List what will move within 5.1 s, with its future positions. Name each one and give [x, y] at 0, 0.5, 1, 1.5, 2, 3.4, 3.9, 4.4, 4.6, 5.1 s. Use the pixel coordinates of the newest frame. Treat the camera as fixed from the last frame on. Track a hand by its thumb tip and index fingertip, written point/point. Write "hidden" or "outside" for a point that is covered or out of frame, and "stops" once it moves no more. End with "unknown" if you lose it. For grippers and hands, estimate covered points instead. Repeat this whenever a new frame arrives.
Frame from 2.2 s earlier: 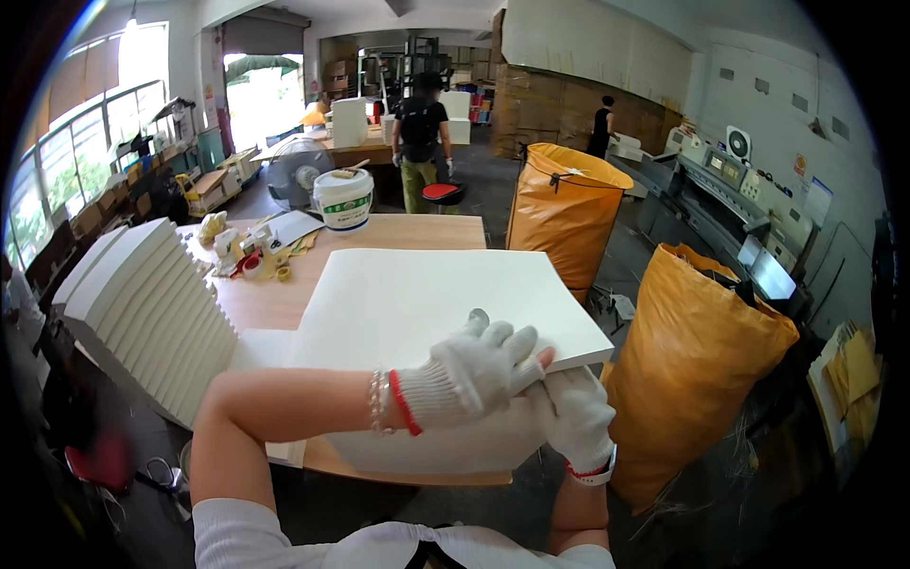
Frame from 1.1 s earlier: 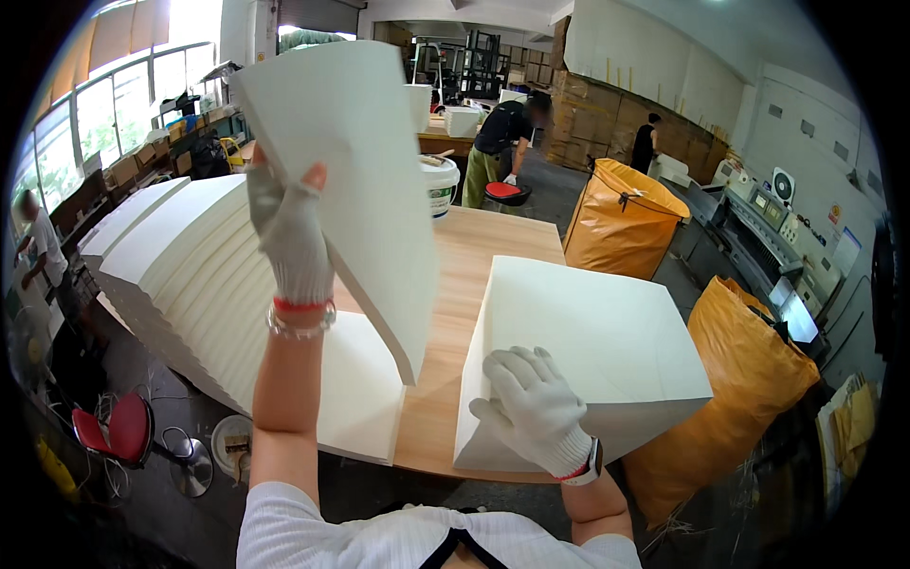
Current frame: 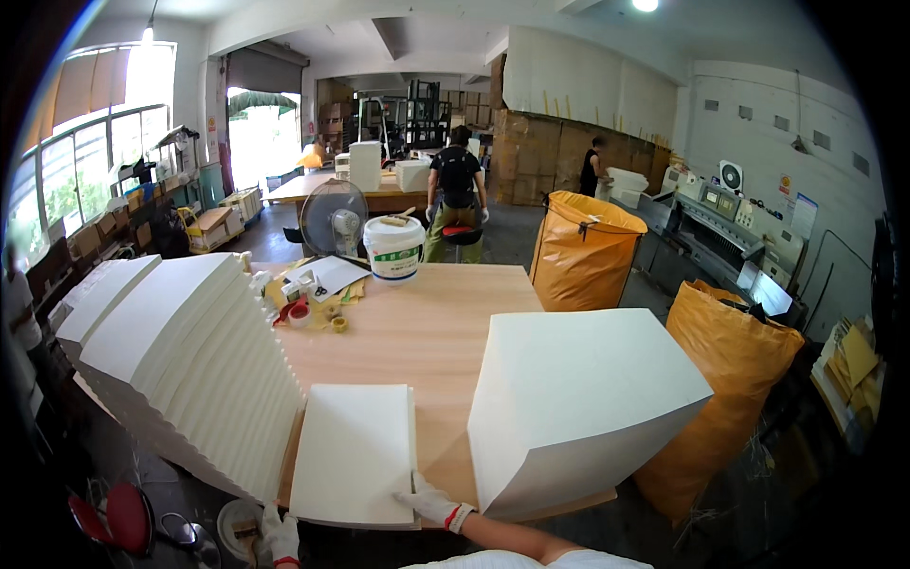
bundle of white paper sheets: [354, 452] [359, 452] [357, 447] [358, 447] [357, 450] [348, 454] [352, 449] [375, 426] stops
left hand: [287, 515]/[275, 502] [315, 446]/[304, 437] [312, 452]/[297, 440] [312, 434]/[298, 428] [311, 433]/[296, 423] [290, 520]/[291, 505] [296, 517]/[292, 505] [278, 512]/[270, 493] [301, 472]/[296, 453] [627, 422]/[643, 409]
right hand: [393, 492]/[411, 473] [404, 511]/[417, 489] [396, 501]/[414, 489] [396, 496]/[410, 487] [401, 495]/[418, 480] [409, 529]/[408, 507] [406, 529]/[405, 508] [454, 540]/[445, 521] [633, 450]/[637, 446] [704, 368]/[706, 380]

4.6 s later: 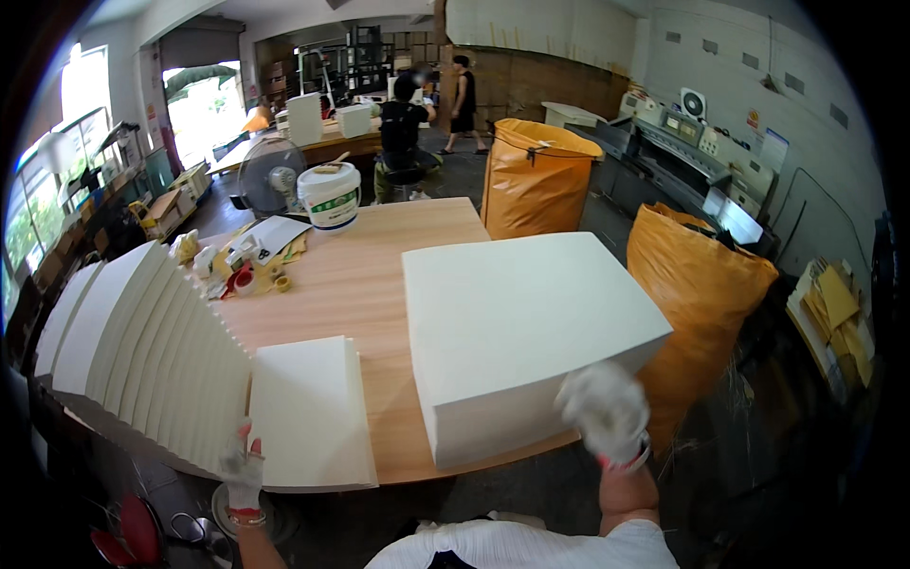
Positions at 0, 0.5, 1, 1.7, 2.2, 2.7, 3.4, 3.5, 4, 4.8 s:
bundle of white paper sheets: [526, 306] [516, 297] stops
left hand: [255, 445]/[246, 426] [556, 371]/[574, 355] [588, 334]/[594, 327] [599, 355]/[594, 321] [602, 350]/[608, 318] [596, 351]/[613, 320] [595, 355]/[607, 325] [612, 348]/[622, 318] [610, 345]/[623, 321] [595, 341]/[617, 315]
right hand: [570, 402]/[571, 398] [659, 300]/[663, 314] [636, 281]/[649, 295] [650, 282]/[653, 292] stops

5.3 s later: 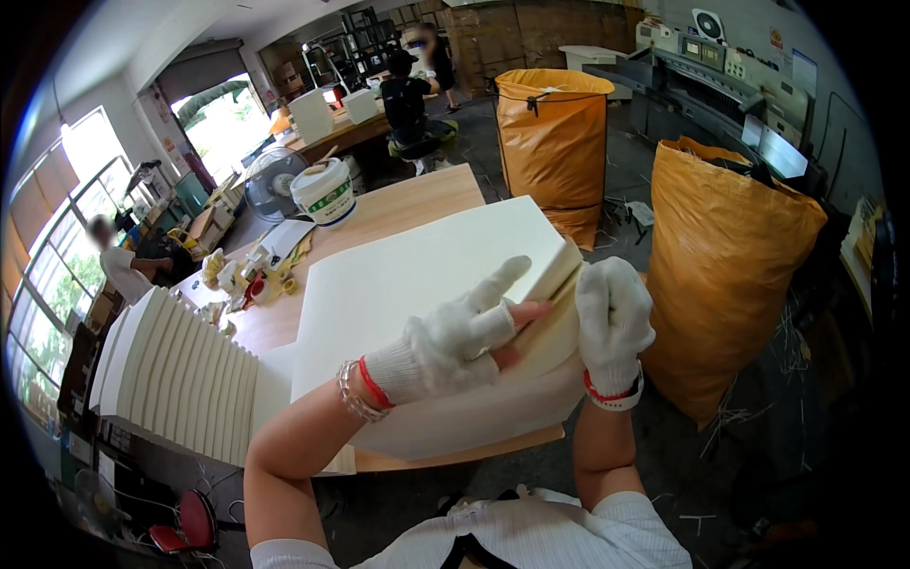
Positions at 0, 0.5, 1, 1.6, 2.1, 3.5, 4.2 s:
left hand: [502, 356]/[530, 321] [501, 355]/[521, 325] [497, 350]/[532, 326] [510, 359]/[526, 330] [508, 360]/[522, 334] [506, 360]/[508, 346] [505, 360]/[523, 337]

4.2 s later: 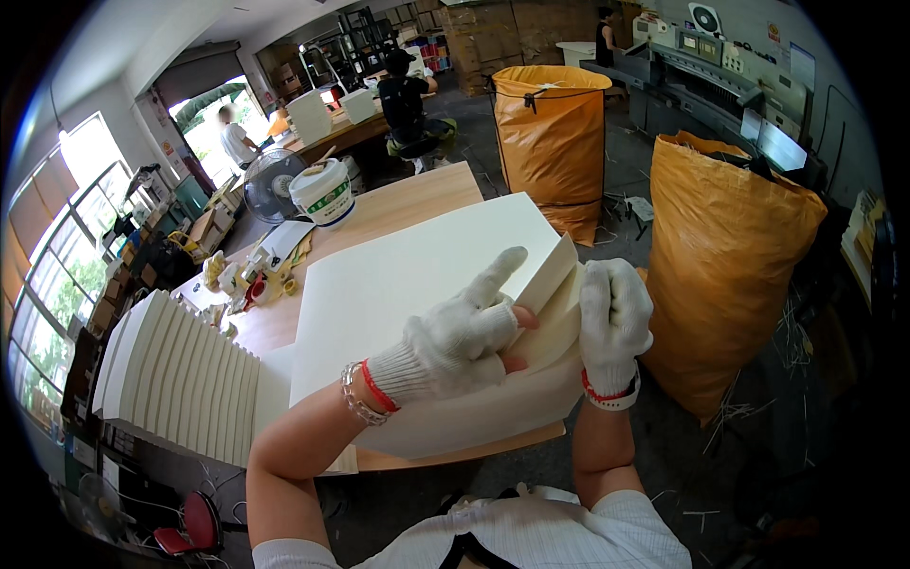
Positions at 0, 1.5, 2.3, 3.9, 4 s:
bundle of white paper sheets: [428, 290] [429, 290] [432, 290] [384, 314] [367, 302]
left hand: [504, 357]/[521, 333] [506, 361]/[521, 334] [503, 364]/[513, 339] [436, 254]/[438, 193] [403, 235]/[392, 167]
right hand: [587, 268]/[589, 282] [587, 268]/[588, 283] [592, 271]/[593, 281] [545, 323]/[539, 311] [548, 323]/[544, 310]

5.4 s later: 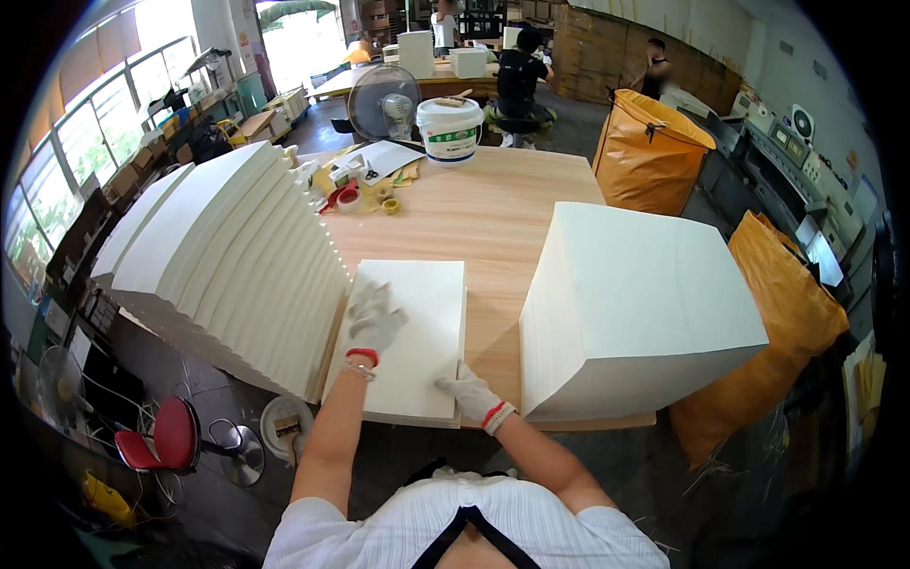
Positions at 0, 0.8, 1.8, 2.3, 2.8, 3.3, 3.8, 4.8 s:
bundle of white paper sheets: [407, 339] [394, 339] [376, 343] [377, 346] [508, 304] stops
bundle of white paper sheets: [651, 282] [651, 282] [651, 282] [651, 282] [651, 282] [625, 281] [620, 263] [620, 265]
left hand: [401, 315]/[384, 283] [350, 358]/[342, 343] [333, 411]/[339, 394] [330, 408]/[338, 392] [333, 397]/[323, 382] [560, 311]/[583, 266] [698, 317]/[695, 308] [708, 342]/[716, 322]
right hand: [437, 381]/[445, 359] [448, 430]/[456, 388] [450, 425]/[455, 398] [449, 422]/[453, 396] [496, 449]/[492, 425] [756, 327]/[758, 327] [754, 289]/[760, 303] [768, 288]/[762, 306]

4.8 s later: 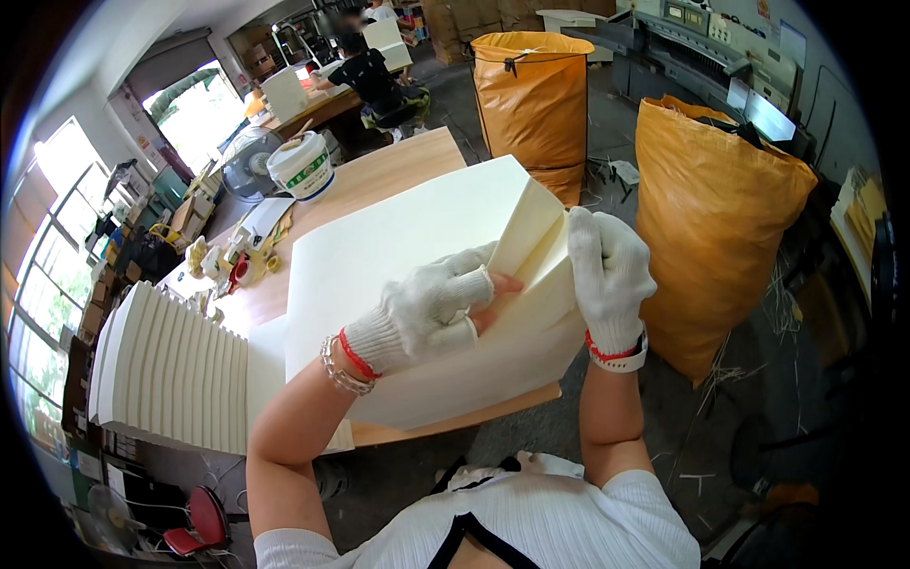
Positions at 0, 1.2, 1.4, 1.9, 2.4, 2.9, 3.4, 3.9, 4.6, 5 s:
left hand: [488, 331]/[498, 298] [489, 329]/[507, 294] [490, 328]/[513, 283] [499, 326]/[508, 284] [492, 327]/[514, 287] [479, 301]/[501, 265] [468, 303]/[491, 288] [472, 295]/[486, 290] [493, 334]/[478, 299] [496, 339]/[482, 296]
right hand: [576, 216]/[582, 244] [574, 216]/[586, 253] [577, 214]/[589, 253] [576, 215]/[580, 242] [575, 216]/[584, 247] [547, 226]/[563, 237] [566, 237]/[555, 212] [550, 245]/[549, 219] [568, 242]/[566, 211] [569, 240]/[568, 208]

